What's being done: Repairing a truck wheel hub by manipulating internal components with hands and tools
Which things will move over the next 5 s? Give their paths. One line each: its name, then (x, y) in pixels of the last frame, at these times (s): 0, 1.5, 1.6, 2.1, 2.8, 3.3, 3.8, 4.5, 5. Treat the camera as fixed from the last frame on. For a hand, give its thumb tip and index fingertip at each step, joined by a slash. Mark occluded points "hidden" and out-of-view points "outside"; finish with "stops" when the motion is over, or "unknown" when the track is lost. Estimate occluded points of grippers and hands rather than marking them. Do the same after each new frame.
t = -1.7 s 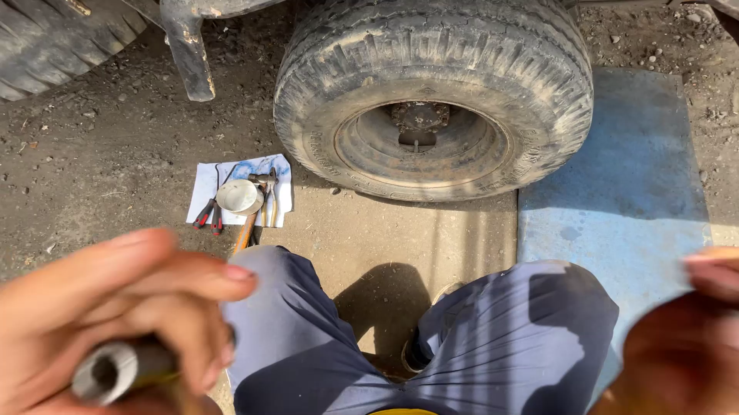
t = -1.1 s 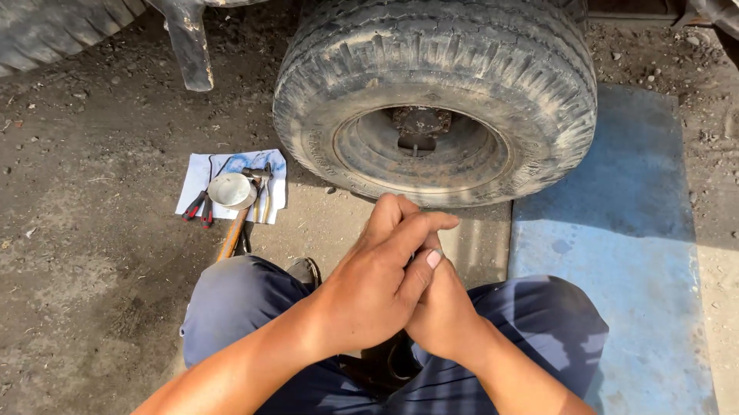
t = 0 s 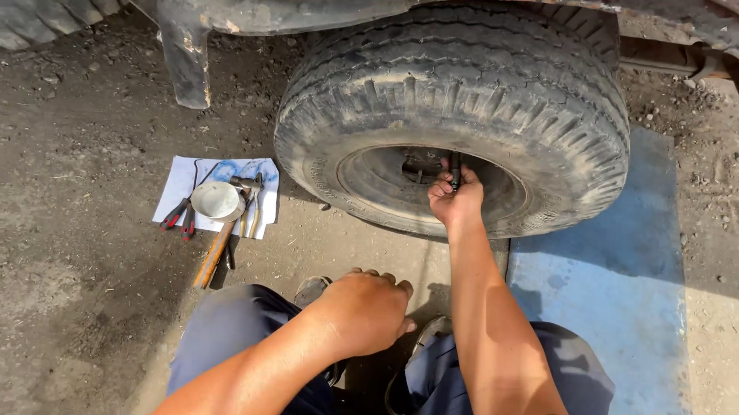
left hand: (415, 325)/(400, 300) (409, 311)/(394, 292) (403, 309)/(387, 290) (398, 302)/(389, 278) (400, 302)/(392, 277) (395, 299)/(388, 274) stops
right hand: (461, 166)/(444, 161) (445, 159)/(452, 160) (459, 161)/(441, 158) (449, 158)/(440, 156) (446, 175)/(466, 164) (444, 164)/(454, 170) (442, 165)/(453, 166) (456, 160)/(440, 157) (457, 161)/(439, 160)

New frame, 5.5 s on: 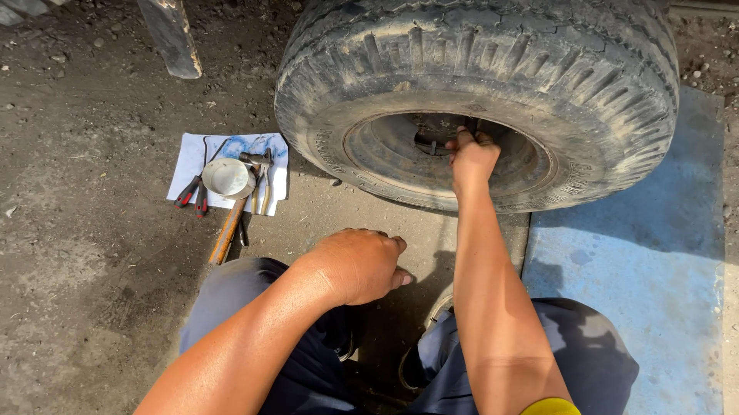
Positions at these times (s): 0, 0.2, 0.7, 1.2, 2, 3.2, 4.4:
deep metal socket: (472, 128) (474, 126) (466, 136) (468, 137) (470, 130) (471, 126) (459, 147)
right hand: (459, 128)/(456, 132) (469, 125)/(467, 135) (476, 126)/(458, 129) (478, 133)/(464, 129) (463, 126)/(475, 126) (465, 122)/(479, 123) (460, 122)/(460, 130)

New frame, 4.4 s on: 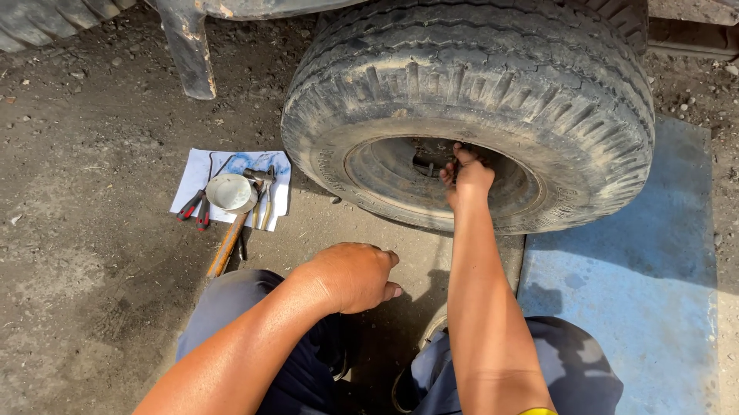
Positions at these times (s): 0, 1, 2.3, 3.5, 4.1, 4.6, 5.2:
deep metal socket: (455, 171) (462, 166) (443, 187) (422, 282) (441, 204) (468, 168) (467, 169)
small steel hub bolt: hidden hidden (462, 148) (214, 194) stops
left hand: (392, 290)/(386, 268) (390, 290)/(384, 268) (391, 261)/(382, 237) (234, 206)/(218, 200) (237, 229)/(234, 221) (385, 284)/(382, 267) (395, 270)/(393, 248)
right hand: (456, 147)/(456, 155) (472, 148)/(457, 150) (456, 157)/(452, 164) (412, 257)/(415, 261) (435, 195)/(438, 196) (476, 162)/(458, 158) (473, 168)/(457, 164)

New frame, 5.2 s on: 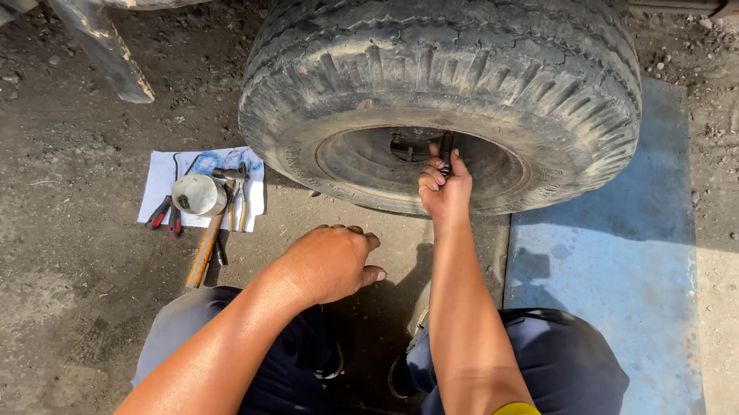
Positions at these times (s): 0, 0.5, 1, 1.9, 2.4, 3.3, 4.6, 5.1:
left hand: (376, 274)/(372, 249) (386, 261)/(382, 241) (385, 258)/(383, 238) (387, 251)/(385, 235) (382, 244)/(379, 228) (376, 244)/(370, 226) (385, 282)/(370, 270) (377, 273)/(364, 261)
right hand: (452, 151)/(434, 149) (434, 144)/(428, 140) (436, 150)/(436, 155) (438, 153)/(450, 155) (435, 158)/(446, 155) (467, 153)/(445, 156) (449, 153)/(445, 159) (447, 156)/(445, 159)

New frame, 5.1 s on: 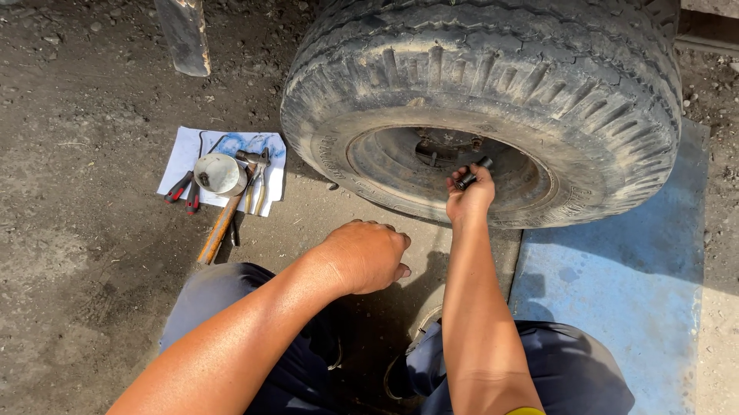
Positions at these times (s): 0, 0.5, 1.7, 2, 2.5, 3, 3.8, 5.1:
deep metal socket: (475, 173) (473, 177) (478, 169) (472, 169) (485, 162) (487, 163) (468, 172) (331, 213)
small steel hub bolt: (476, 143) (476, 143) hidden hidden hidden hidden (476, 152) (299, 182)
left hand: (403, 269)/(390, 256) (400, 266)/(390, 251) (400, 263)/(391, 250) (399, 261)/(389, 249) (400, 262)/(388, 250) (399, 263)/(387, 251) (400, 262)/(387, 251) (284, 219)/(288, 195)
right hand: (474, 166)/(471, 168) (480, 157)/(473, 159) (466, 147)/(472, 153) (474, 146)/(470, 150) (469, 144)/(478, 148) (469, 144)/(482, 150) (480, 148)/(477, 153) (285, 199)/(309, 201)

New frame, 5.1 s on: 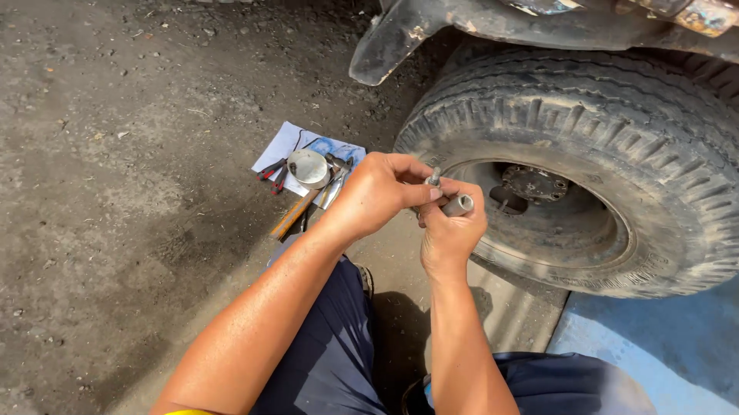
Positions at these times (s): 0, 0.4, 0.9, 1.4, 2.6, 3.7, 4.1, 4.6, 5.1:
deep metal socket: (457, 206) (401, 180) (455, 296) (493, 241) (533, 211) (526, 215) (533, 209) (528, 212) (526, 215)
small steel hub bolt: (434, 178) (291, 133) (314, 160) stops
left hand: (438, 195)/(437, 181) (292, 137)/(293, 138) (301, 173)/(296, 172) (356, 203)/(351, 198) (469, 256)/(462, 240) (477, 256)/(471, 237) stops
right hand: (424, 186)/(442, 193) (365, 179)/(398, 153) (438, 297)/(445, 299) (491, 234)/(493, 237) (528, 210)/(529, 214) (547, 215)/(526, 217) (527, 206)/(538, 214) (540, 210)/(526, 213) (534, 219)/(522, 210)

